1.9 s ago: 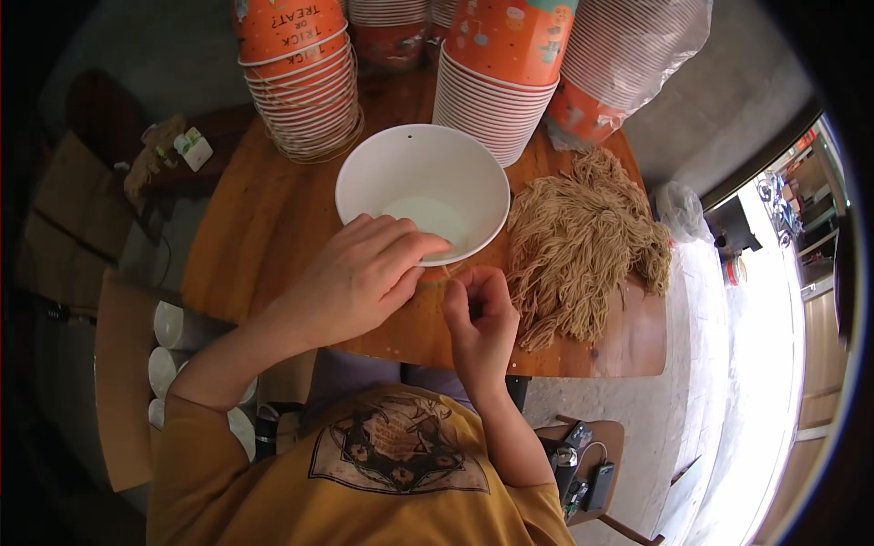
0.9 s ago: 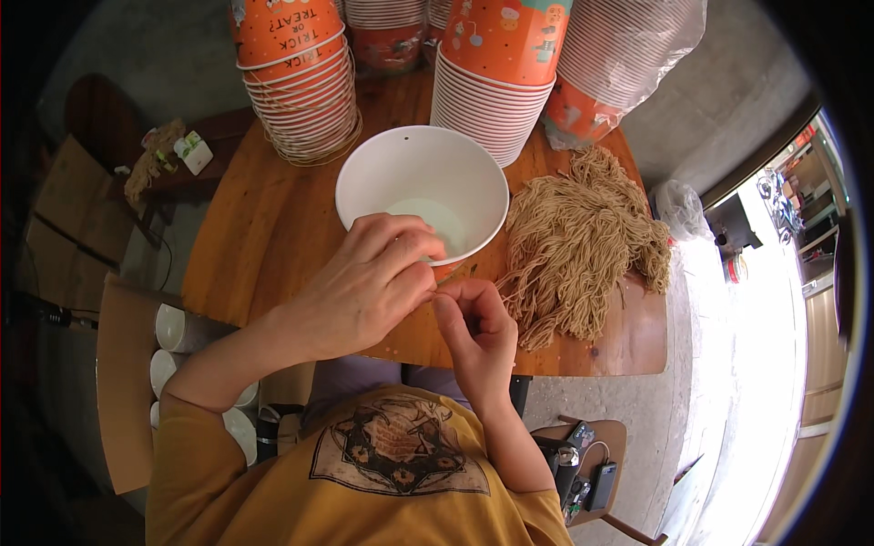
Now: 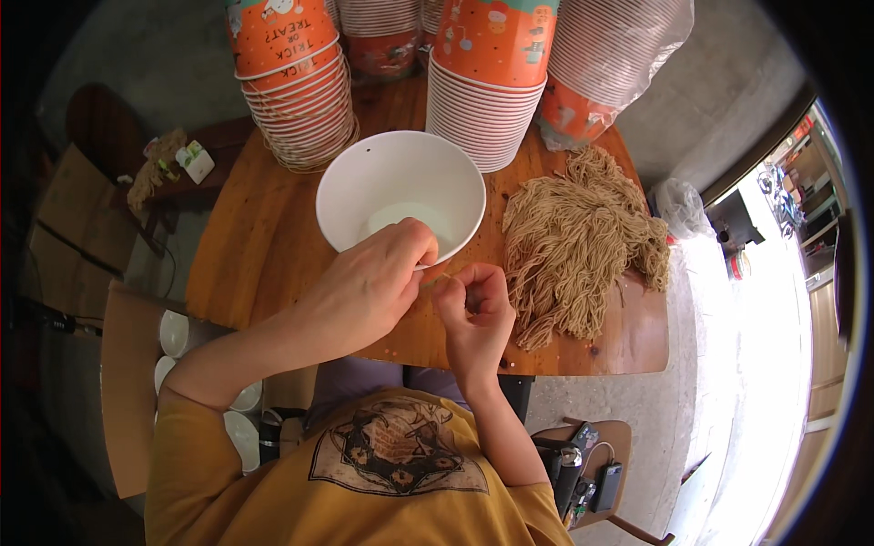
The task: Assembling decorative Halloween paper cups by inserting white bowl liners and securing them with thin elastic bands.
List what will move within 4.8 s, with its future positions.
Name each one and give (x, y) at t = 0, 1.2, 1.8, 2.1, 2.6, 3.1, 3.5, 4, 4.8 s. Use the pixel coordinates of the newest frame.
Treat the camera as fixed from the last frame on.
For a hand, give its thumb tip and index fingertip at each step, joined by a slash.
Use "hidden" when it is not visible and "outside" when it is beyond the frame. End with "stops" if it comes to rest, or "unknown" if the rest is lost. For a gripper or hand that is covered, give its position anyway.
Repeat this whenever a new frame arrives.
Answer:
orange Halloween paper bucket: (400, 202) (397, 198) (385, 202) (371, 207) (378, 207) (381, 205) stops
piece of tan twine: (440, 277) (446, 258) (443, 224) (446, 235) (447, 229) (471, 226) (443, 251) (469, 233) (452, 236)
left hand: (411, 279)/(420, 260) (435, 247)/(429, 247) (437, 248)/(448, 221) (442, 246)/(449, 228) (453, 240)/(459, 251) (460, 233)/(459, 258) (452, 232)/(462, 237) (449, 248)/(460, 232) (437, 241)/(453, 222)
right hand: (445, 281)/(457, 283) (443, 264)/(456, 261) (447, 232)/(447, 234) (455, 225)/(456, 231) (467, 194)/(449, 187) (466, 248)/(480, 239) (446, 260)/(454, 258) (508, 233)/(506, 220) (462, 246)/(470, 241)

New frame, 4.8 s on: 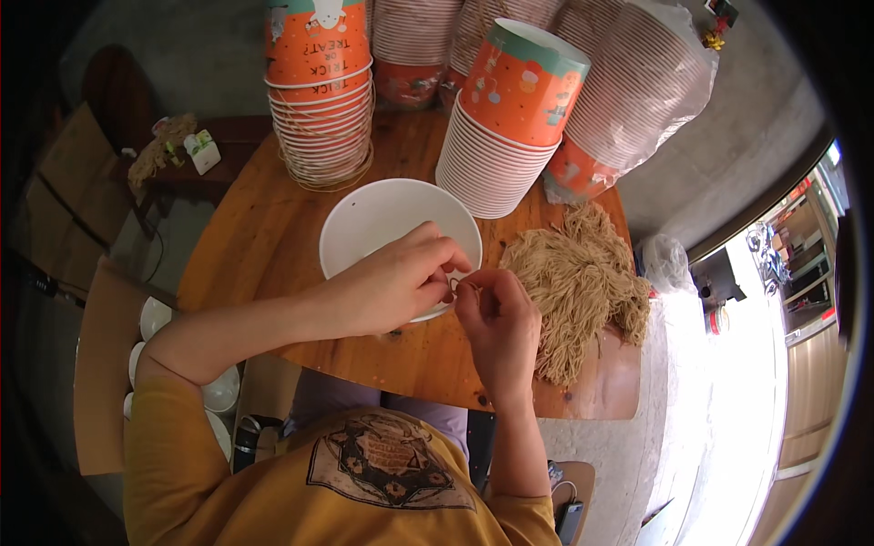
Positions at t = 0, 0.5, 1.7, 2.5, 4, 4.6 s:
piece of tan twine: (455, 281) (454, 286) (468, 289) (476, 312) (462, 307) (467, 311)
left hand: (441, 284)/(458, 268) (447, 282)/(443, 276) (463, 292)/(465, 261) (463, 296)/(462, 272) (453, 297)/(450, 291) (452, 292)/(452, 286)
right hand: (463, 292)/(471, 288) (457, 295)/(469, 295) (474, 297)/(483, 292) (483, 300)/(477, 301) (472, 316)/(481, 314) (473, 333)/(484, 325)

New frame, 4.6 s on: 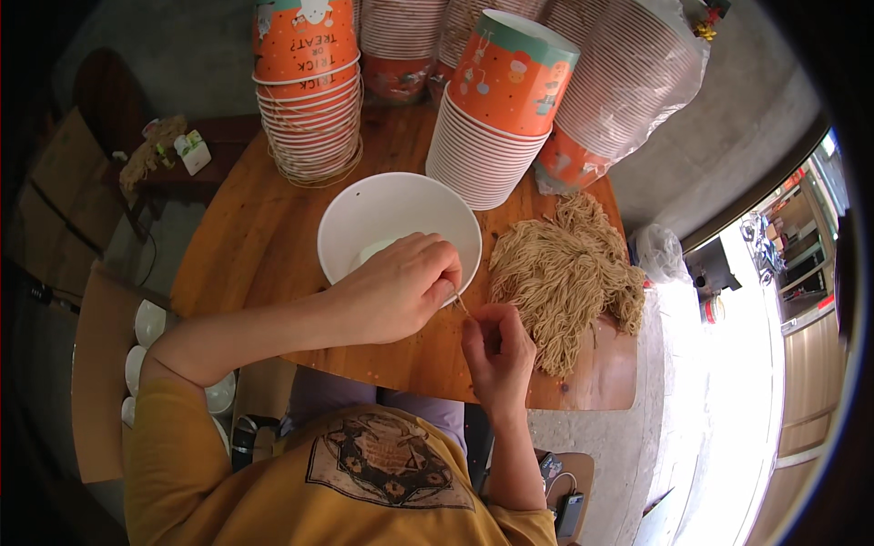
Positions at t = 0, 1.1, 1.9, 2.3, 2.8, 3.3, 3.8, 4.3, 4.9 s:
orange Halloween paper bucket: (397, 240) (448, 269) (436, 258) (437, 255) (404, 246) (401, 241) (419, 242) stops
piece of tan twine: (460, 303) (422, 280) (420, 258) (419, 250) (438, 221) (455, 208) (497, 263) (489, 261) (493, 257)
left hand: (444, 284)/(444, 278) (392, 314)/(395, 303) (379, 299)/(380, 289) (378, 314)/(388, 306) (349, 198)/(350, 197) (476, 317)/(485, 290) (413, 338)/(415, 356) (458, 338)/(421, 370) (452, 339)/(431, 352)
right hand: (466, 325)/(478, 317) (442, 265)/(447, 264) (446, 244)/(456, 256) (448, 234)/(455, 242) (539, 254)/(518, 246) (526, 238)/(507, 213) (537, 243)/(530, 227) (453, 353)/(451, 327) (450, 346)/(461, 346)

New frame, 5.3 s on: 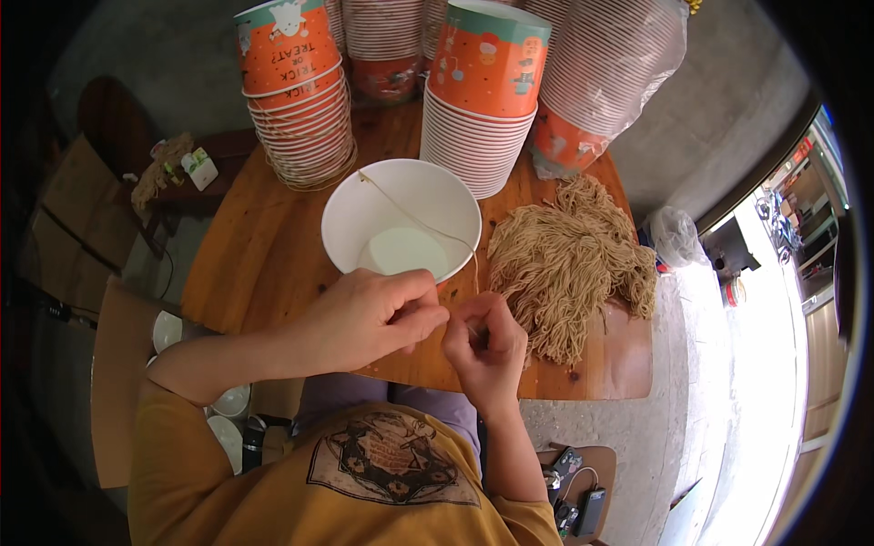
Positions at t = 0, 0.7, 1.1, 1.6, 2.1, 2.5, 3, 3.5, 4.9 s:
piece of tan twine: (462, 243) (455, 238) (453, 236) (431, 228) (469, 241) (458, 257) (464, 263) (467, 255) (472, 264)
left hand: (441, 324)/(419, 324) (430, 293)/(427, 269) (429, 289)/(428, 266) (436, 271)/(433, 270) (459, 262)/(457, 258) (459, 265)/(464, 264) (476, 275)/(474, 284) (472, 272)/(473, 280) (463, 283)/(472, 265)
right hand: (442, 324)/(455, 322) (456, 292)/(469, 290) (455, 287)/(466, 288) (450, 286)/(462, 283) (468, 280)/(473, 274) (475, 282)/(477, 274) (485, 247)/(485, 239) (489, 293)/(495, 278) (478, 296)/(485, 287)

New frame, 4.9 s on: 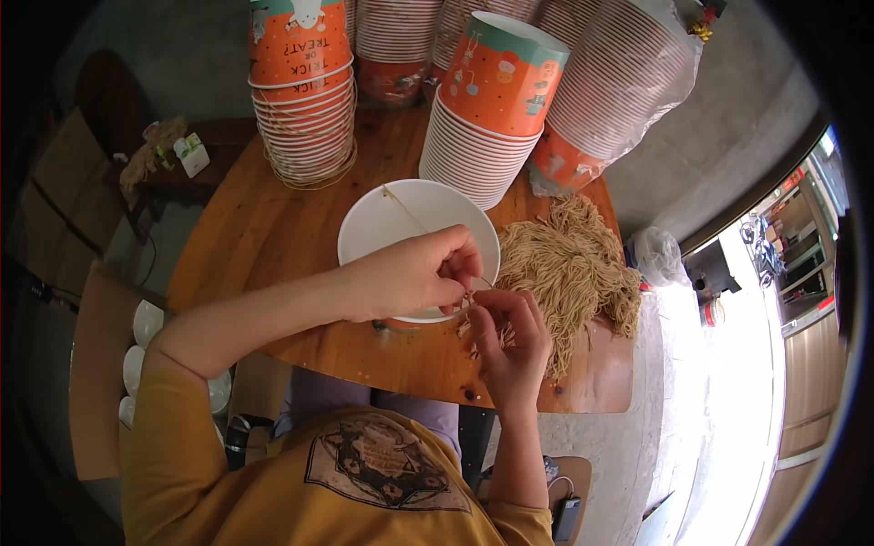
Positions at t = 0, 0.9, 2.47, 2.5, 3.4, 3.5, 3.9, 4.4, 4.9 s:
left hand: (463, 298)/(473, 280) (462, 298)/(460, 290) (472, 301)/(473, 277) (473, 301)/(474, 278) (455, 298)/(459, 292) stops

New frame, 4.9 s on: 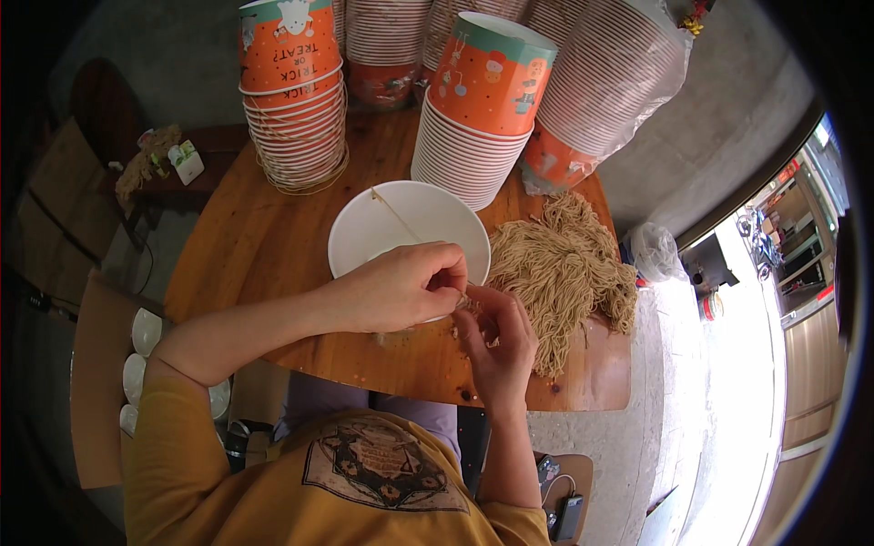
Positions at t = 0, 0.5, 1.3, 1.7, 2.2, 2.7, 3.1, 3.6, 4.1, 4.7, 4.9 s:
orange Halloween paper bucket: (408, 246) (408, 240) (421, 265) (410, 254) (406, 255) (339, 237) (166, 65) (276, 29) stops
piece of tan twine: (466, 284) (463, 283) (420, 293) (434, 257) (416, 267) (403, 296) hidden hidden hidden hidden hidden
orange Halloween paper bucket: (492, 76) (492, 76) (492, 76) (492, 76) (492, 76) (492, 76) (492, 76) (492, 76) (485, 74) (542, 96) (518, 178)
left hand: (454, 299)/(450, 292) (446, 288)/(442, 281) (379, 305)/(387, 303) (405, 286)/(393, 281) (382, 308)/(375, 298) (343, 299)/(340, 283) (77, 221)/(71, 203) (169, 220)/(165, 211) (333, 240)/(334, 235) (388, 121)/(415, 113) (398, 178)/(423, 172)
right hand: (461, 312)/(475, 301) (464, 320)/(474, 317) (439, 288)/(440, 278) (420, 273)/(429, 274) (429, 255)/(437, 261) (425, 313)/(429, 290) (284, 42)/(294, 60) (342, 70)/(351, 77) (506, 38)/(517, 34) (629, 174)/(653, 168) (571, 266)/(589, 265)

